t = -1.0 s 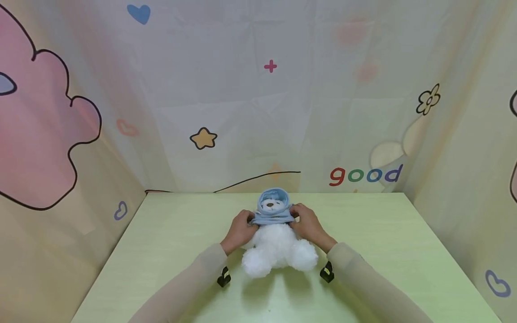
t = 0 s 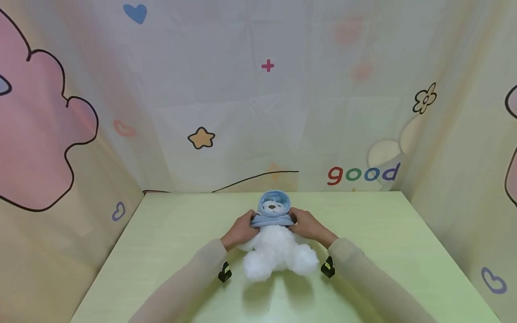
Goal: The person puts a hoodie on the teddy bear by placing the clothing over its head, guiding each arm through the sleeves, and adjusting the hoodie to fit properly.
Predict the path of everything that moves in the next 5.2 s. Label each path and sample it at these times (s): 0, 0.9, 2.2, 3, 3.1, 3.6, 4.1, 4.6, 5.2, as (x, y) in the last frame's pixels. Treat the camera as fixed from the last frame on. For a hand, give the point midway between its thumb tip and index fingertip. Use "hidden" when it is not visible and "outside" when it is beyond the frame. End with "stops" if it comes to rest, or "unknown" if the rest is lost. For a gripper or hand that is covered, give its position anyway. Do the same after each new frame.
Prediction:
left hand: (261, 222) (259, 221) (257, 225) (259, 217) (258, 214) (266, 221) (269, 228) (268, 230) (249, 220)
right hand: (289, 220) (288, 220) (289, 218) (288, 215) (288, 214) (284, 219) (284, 226) (283, 229) (286, 219)

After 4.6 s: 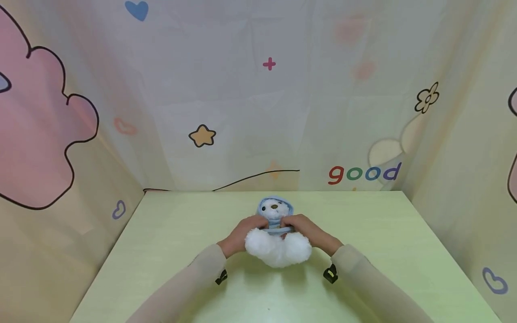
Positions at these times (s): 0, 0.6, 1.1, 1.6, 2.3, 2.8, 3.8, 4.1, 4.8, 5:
white teddy bear: (277, 239) (276, 238) (277, 238) (273, 237) (266, 233) (261, 234) (274, 238) stops
light blue toy hoodie: (275, 225) (271, 219) (272, 219) (270, 216) (267, 207) (268, 194) (272, 205) stops
left hand: (268, 229) (249, 219) (261, 222) (257, 217) (253, 214) (254, 204) (264, 213) (265, 210) (268, 205) (270, 207)
right hand: (284, 228) (287, 218) (283, 222) (279, 221) (276, 215) (276, 212) (288, 210) (283, 208) stops

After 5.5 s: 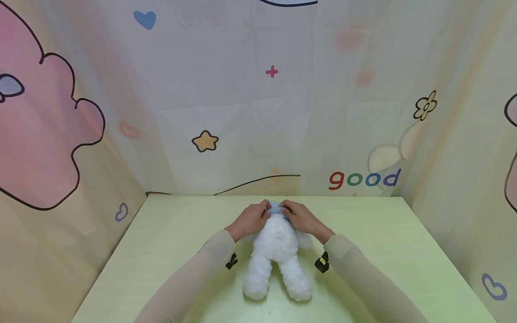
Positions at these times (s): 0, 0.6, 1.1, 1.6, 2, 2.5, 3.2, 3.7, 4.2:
light blue toy hoodie: (275, 208) (276, 210) (271, 212) (275, 210) (275, 213) (274, 218) stops
left hand: (273, 210) (274, 210) (271, 211) (270, 212) (270, 213) (272, 228) (265, 232) stops
right hand: (281, 207) (279, 207) (278, 212) (286, 211) (285, 212) (285, 227) (286, 230) (284, 232) (289, 231)

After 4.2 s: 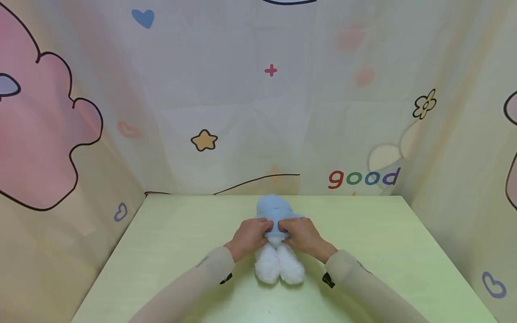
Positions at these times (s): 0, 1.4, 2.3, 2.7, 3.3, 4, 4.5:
left hand: (267, 230) (267, 233) (268, 231) (266, 235) (265, 198) (270, 204) (270, 204)
right hand: (289, 230) (284, 235) (285, 233) (289, 236) (283, 199) (276, 201) (277, 202)

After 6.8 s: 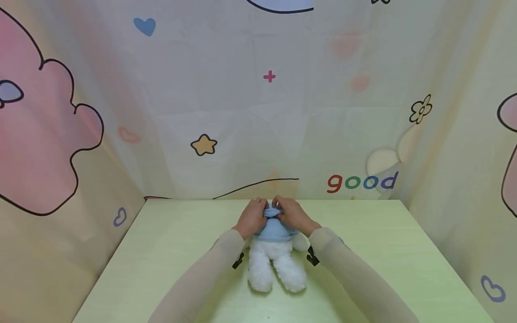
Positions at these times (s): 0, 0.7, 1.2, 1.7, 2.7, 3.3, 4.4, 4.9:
left hand: (268, 209) (269, 207) (268, 210) (268, 213) (268, 215) (267, 233) (262, 236) (264, 235)
right hand: (276, 207) (279, 208) (278, 208) (279, 212) (281, 215) (287, 232) (286, 237) (286, 239)

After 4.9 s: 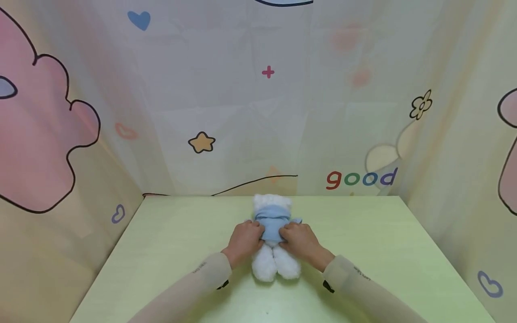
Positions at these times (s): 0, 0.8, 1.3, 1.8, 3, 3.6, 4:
white teddy bear: (273, 240) (273, 238) (270, 238) (268, 235) (266, 224) (271, 232) (276, 235)
light blue toy hoodie: (272, 223) (270, 217) (263, 217) (266, 210) (268, 198) (275, 212) (275, 214)
left hand: (263, 232) (256, 221) (253, 231) (253, 217) (263, 211) (264, 222) (269, 224)
right hand: (285, 235) (286, 222) (268, 220) (274, 215) (284, 213) (290, 211) (289, 222)

